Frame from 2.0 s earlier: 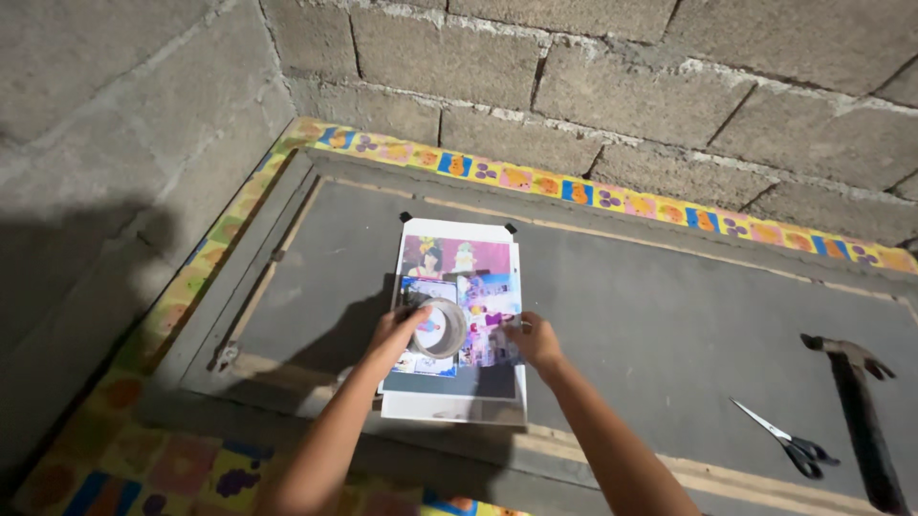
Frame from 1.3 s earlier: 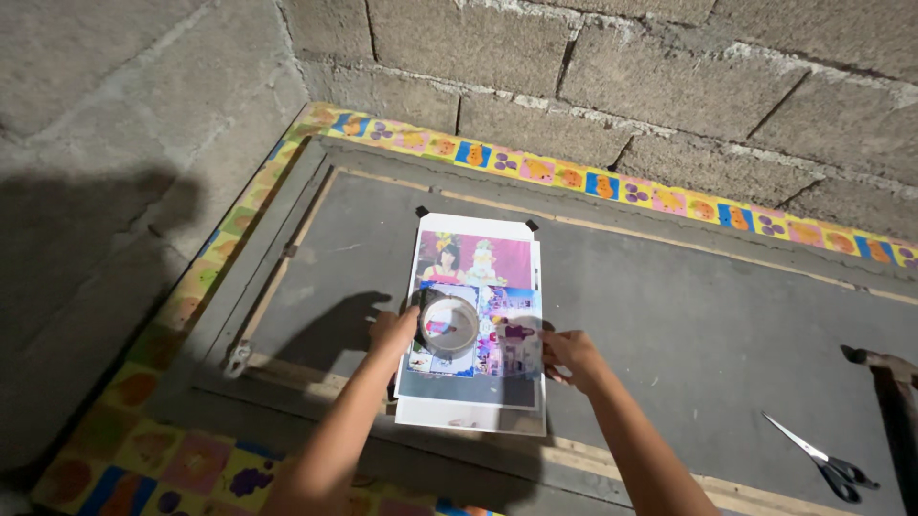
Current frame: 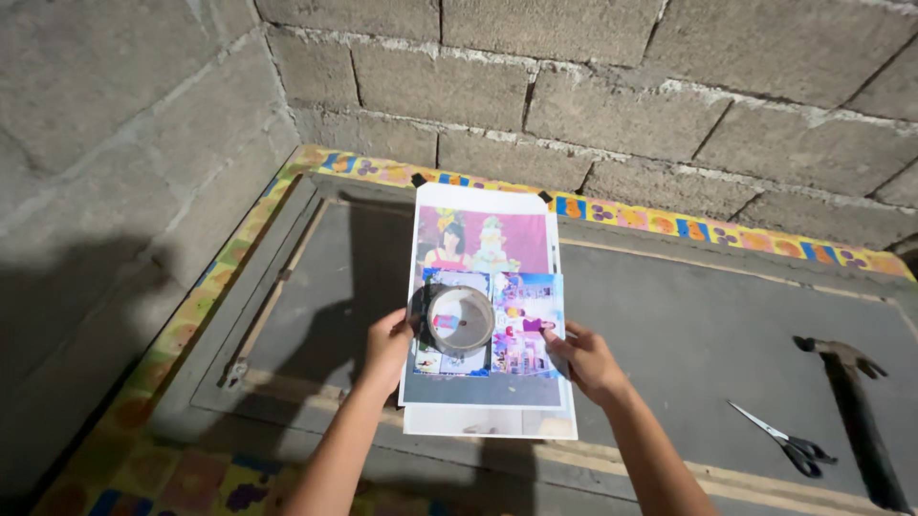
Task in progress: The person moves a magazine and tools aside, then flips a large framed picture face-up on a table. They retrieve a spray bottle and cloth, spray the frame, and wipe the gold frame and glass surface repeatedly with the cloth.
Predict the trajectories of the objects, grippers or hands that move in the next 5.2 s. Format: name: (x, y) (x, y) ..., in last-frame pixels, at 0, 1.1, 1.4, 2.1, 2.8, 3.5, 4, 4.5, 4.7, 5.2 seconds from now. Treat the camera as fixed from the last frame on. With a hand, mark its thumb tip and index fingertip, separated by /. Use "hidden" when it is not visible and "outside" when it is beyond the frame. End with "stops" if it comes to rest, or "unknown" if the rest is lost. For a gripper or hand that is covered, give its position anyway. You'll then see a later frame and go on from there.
stack of large photo prints: (485, 308) outside outside outside outside outside outside hidden hidden hidden
roll of tape: (459, 320) outside outside outside outside outside outside hidden hidden hidden
small blue-bordered photo: (453, 324) outside outside outside outside hidden hidden hidden hidden hidden
small purple photo: (528, 324) outside outside outside outside outside outside hidden hidden hidden
left hand: (412, 325)/(420, 311) outside outside outside outside outside outside outside outside (893, 427)/(883, 439)
right hand: (547, 334)/(540, 327) outside outside outside outside outside unknown

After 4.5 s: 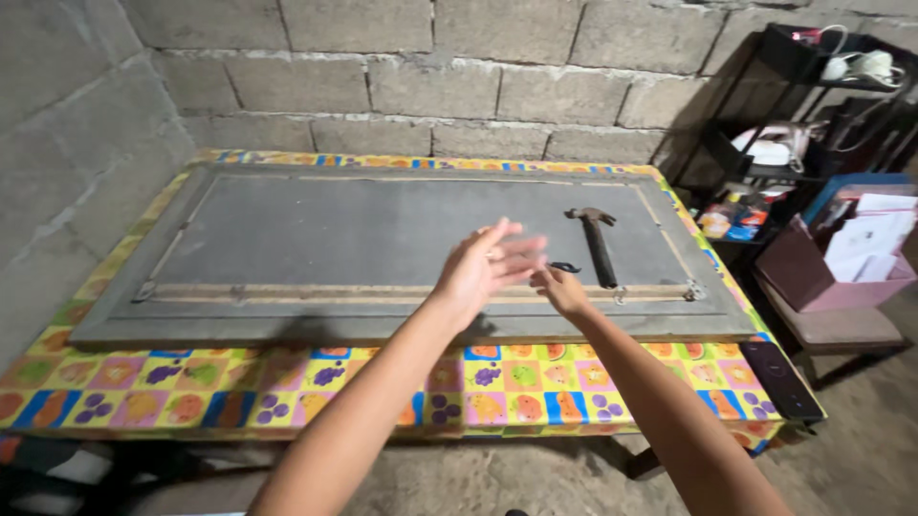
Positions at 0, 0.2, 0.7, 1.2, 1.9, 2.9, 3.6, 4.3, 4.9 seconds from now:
claw hammer: (597, 244) (597, 244) (597, 244) (594, 240) (616, 210) (775, 257) outside outside outside
black-handled scissors: (561, 267) (561, 267) (561, 267) (531, 268) (517, 275) (659, 256) (901, 292) outside (872, 132)
left hand: (489, 223)/(502, 236) (518, 195)/(515, 215) (572, 223)/(574, 235) (558, 275)/(541, 272) (550, 288)/(543, 281) (610, 252)/(617, 265) (855, 314)/(868, 326) outside (863, 148)/(857, 147)
right hand: (536, 258)/(528, 272) (591, 247)/(594, 252) (611, 265)/(611, 262) (590, 269)/(604, 257) (609, 246)/(619, 243) (746, 295)/(765, 295) outside outside outside

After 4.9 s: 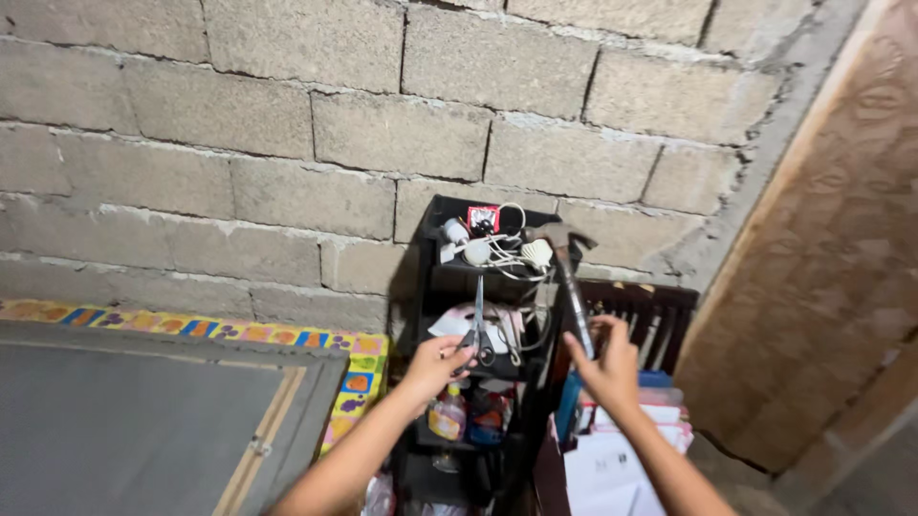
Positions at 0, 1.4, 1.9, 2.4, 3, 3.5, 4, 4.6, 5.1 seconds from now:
claw hammer: (572, 294) (504, 233) (501, 233) (506, 221) (506, 221) (506, 221) (506, 221) hidden hidden
black-handled scissors: (478, 330) (489, 259) (498, 264) hidden hidden hidden hidden hidden hidden
left hand: (468, 351)/(474, 347) (478, 242)/(482, 244) (480, 246)/(479, 248) (484, 243)/(480, 242) (473, 253)/(457, 270) (320, 362)/(302, 303) outside unknown
right hand: (567, 333)/(596, 318) (529, 247)/(519, 233) (529, 246)/(521, 226) (519, 265)/(514, 255) (495, 228)/(502, 239) (387, 350)/(379, 291) outside/(136, 494) outside unknown

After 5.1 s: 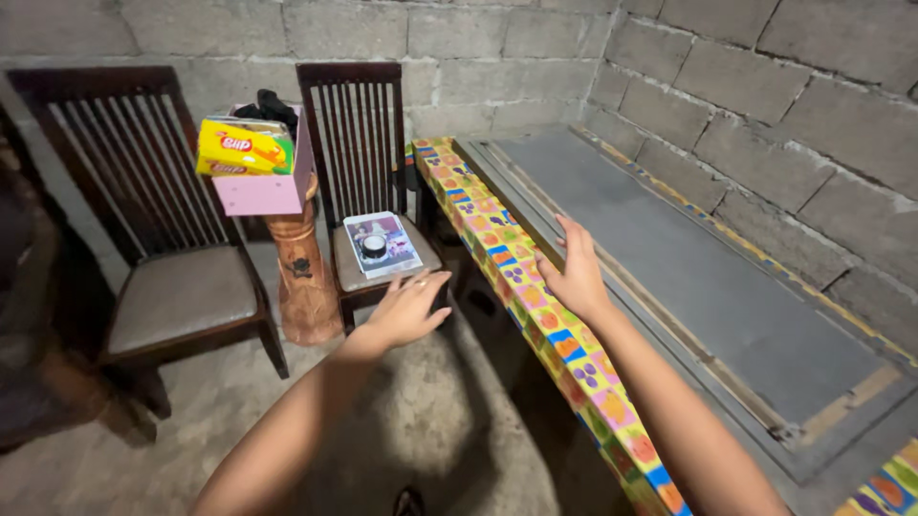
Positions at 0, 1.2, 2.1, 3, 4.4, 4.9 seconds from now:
large gold-framed picture: (667, 265) (667, 265) (667, 265) (626, 253) (665, 183) (700, 142)
left hand: (446, 313)/(444, 275) (543, 215)/(548, 221) (538, 280)/(536, 296) (537, 273)/(538, 287) (607, 159)/(607, 182) (668, 81)/(671, 117)
right hand: (539, 259)/(559, 217) (604, 218)/(610, 222) (643, 376)/(623, 371) (636, 369)/(605, 368) (716, 265)/(694, 272) (803, 173)/(791, 194)

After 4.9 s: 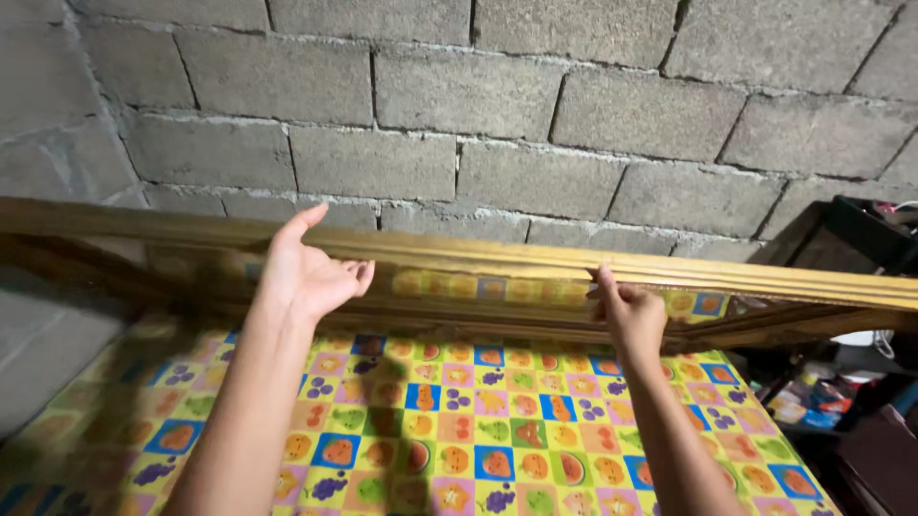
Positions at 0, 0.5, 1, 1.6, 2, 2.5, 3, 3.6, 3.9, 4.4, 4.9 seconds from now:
large gold-framed picture: (452, 287) (445, 257) (450, 236) (451, 233) (450, 235) (449, 226) stops
left hand: (320, 206)/(353, 242) (345, 143)/(367, 176) (394, 142)/(375, 108) (396, 132)/(373, 97) (402, 133)/(375, 89) (393, 150)/(386, 100) (387, 190)/(411, 145) (358, 276)/(354, 242) (365, 283)/(379, 268) (553, 415)/(569, 392) (733, 510)/(708, 485)
right hand: (604, 270)/(594, 292) (577, 174)/(589, 171) (567, 136)/(575, 145) (535, 146)/(568, 114) (532, 147)/(565, 109) (528, 150)/(554, 108) (542, 140)/(488, 101) (567, 283)/(554, 212) (599, 300)/(599, 290) (730, 394)/(749, 396) outside

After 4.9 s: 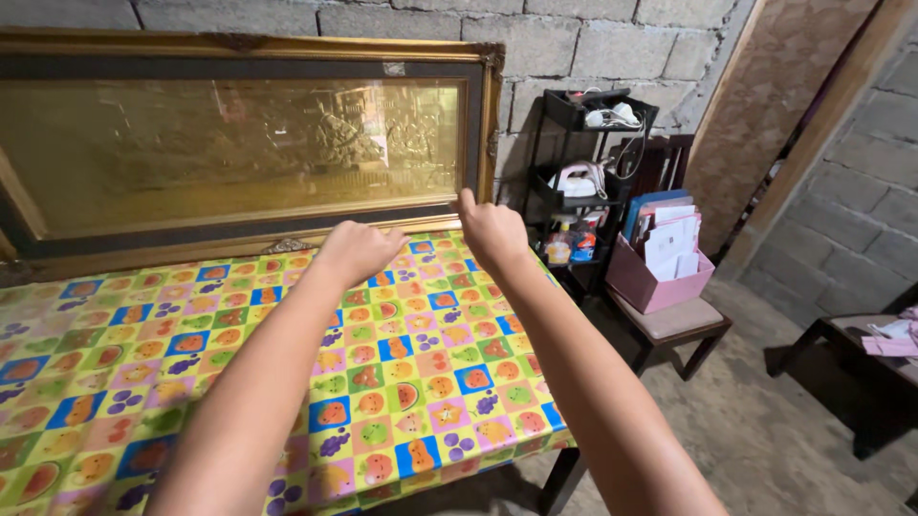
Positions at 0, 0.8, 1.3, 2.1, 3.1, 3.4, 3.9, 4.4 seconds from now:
left hand: (399, 245)/(388, 239) (496, 223)/(481, 219) (509, 208)/(508, 200) (609, 200)/(624, 174) (586, 239)/(589, 229) (562, 234)/(567, 219) (550, 265)/(545, 255) (560, 258)/(556, 251)
right hand: (465, 215)/(472, 211) (564, 211)/(580, 213) (643, 177)/(631, 170) (726, 174)/(719, 167) (664, 223)/(658, 220) (634, 231)/(625, 228) (598, 260)/(596, 252) (581, 236)/(588, 233)

